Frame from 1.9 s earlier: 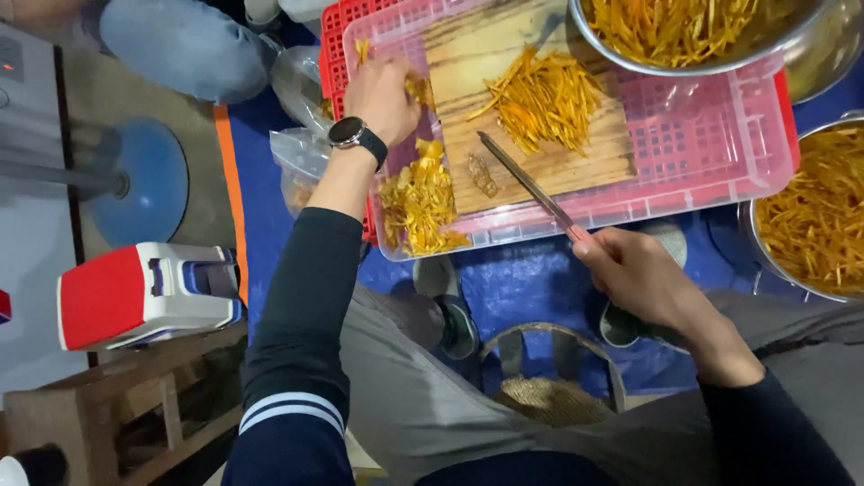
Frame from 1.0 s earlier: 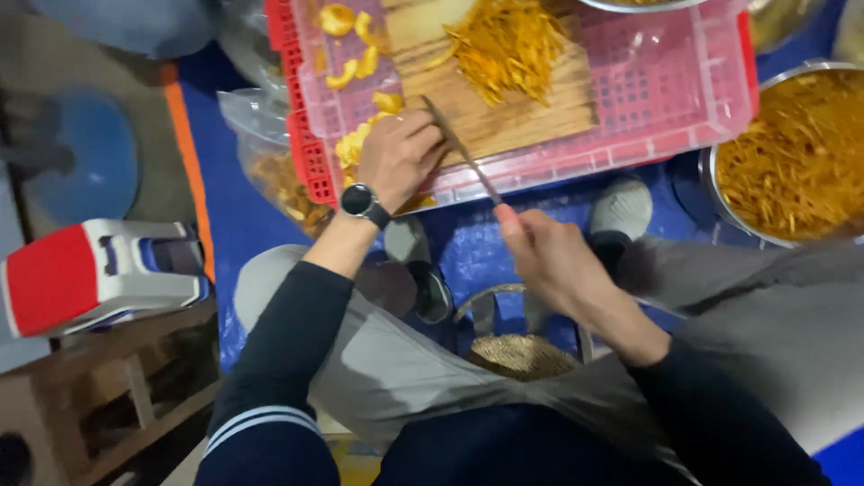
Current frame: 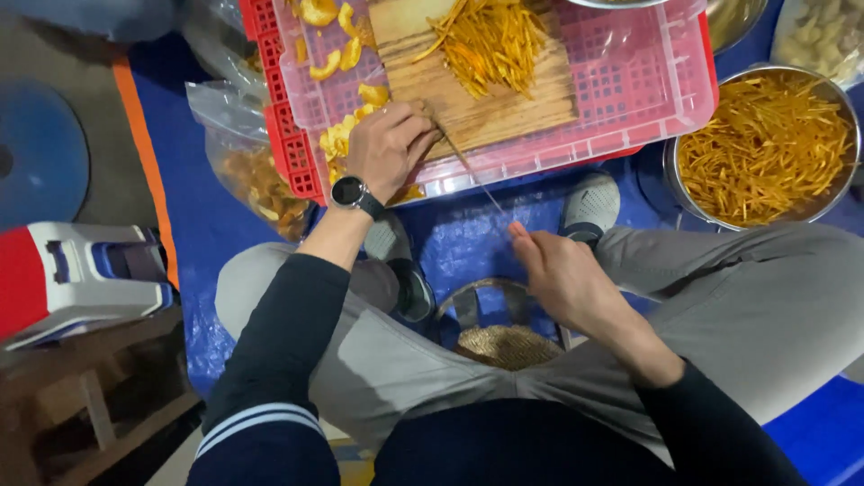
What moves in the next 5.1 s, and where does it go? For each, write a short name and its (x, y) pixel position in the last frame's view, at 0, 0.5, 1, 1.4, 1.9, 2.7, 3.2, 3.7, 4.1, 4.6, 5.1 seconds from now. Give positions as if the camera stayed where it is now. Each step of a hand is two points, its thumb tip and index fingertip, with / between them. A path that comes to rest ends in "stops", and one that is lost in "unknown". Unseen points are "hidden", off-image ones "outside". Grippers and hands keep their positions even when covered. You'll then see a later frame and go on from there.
knife with pink handle: (483, 189) (473, 172) (484, 159) (433, 211) (514, 125) (511, 122) (509, 132) (512, 129) (508, 132) (510, 141) (495, 176)
thin brownish peel strip: hidden hidden (408, 125) hidden hidden hidden (433, 109) stops
curved orange peel piece: outside outside outside outside outside outside outside outside outside (319, 0) (400, 116)
left hand: (436, 129)/(428, 132) (435, 131)/(427, 132) (420, 128)/(396, 114) (340, 93)/(338, 78) (410, 77)/(408, 70) (438, 129)/(440, 131) (303, 70)/(324, 61) outside outside (300, 13)/outside (393, 136)/(391, 120)
right hand: (514, 240)/(523, 271) (498, 215)/(512, 255) (512, 198)/(522, 241) (462, 239)/(484, 285) (537, 176)/(562, 181) (543, 150)/(541, 185) (546, 163)/(554, 200) (556, 169)/(572, 211) (552, 177)/(550, 199) (545, 178)/(560, 222) (530, 211)/(531, 242)

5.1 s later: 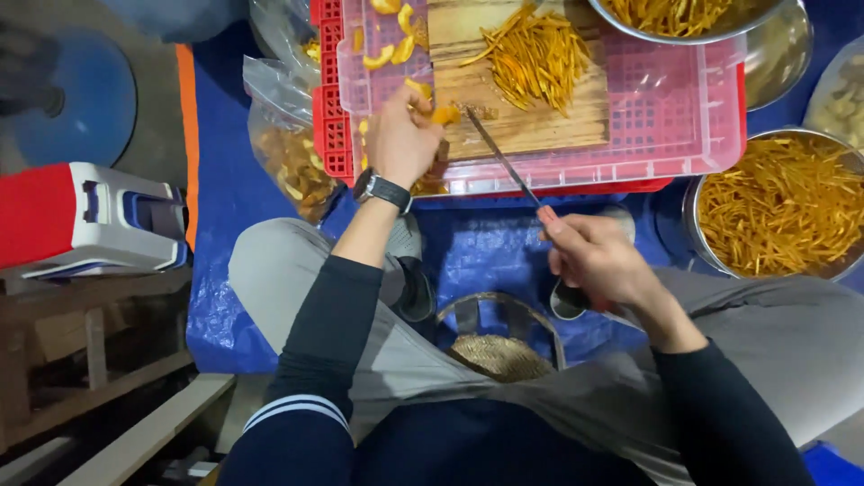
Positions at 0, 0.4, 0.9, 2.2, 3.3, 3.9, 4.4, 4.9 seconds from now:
knife with pink handle: (518, 180) (493, 175) (494, 182) (514, 205) (461, 212) (537, 171) (522, 164) (504, 163)
curved orange peel piece: (439, 112) hidden hidden (445, 130) (383, 94) (465, 105) (473, 105) (464, 119)
left hand: (429, 129)/(430, 114) (448, 147)/(438, 145) (450, 142)/(446, 141) (450, 146)/(445, 136) (394, 109)/(386, 94) (465, 107)/(456, 107) (469, 108)/(467, 113) (454, 111)/(459, 121)
right hand: (547, 217)/(542, 248) (525, 211)/(519, 239) (519, 224)/(531, 263) (542, 246)/(548, 291) (488, 243)/(498, 284) (564, 212)/(556, 246) (547, 200)/(546, 246) (519, 201)/(541, 247)

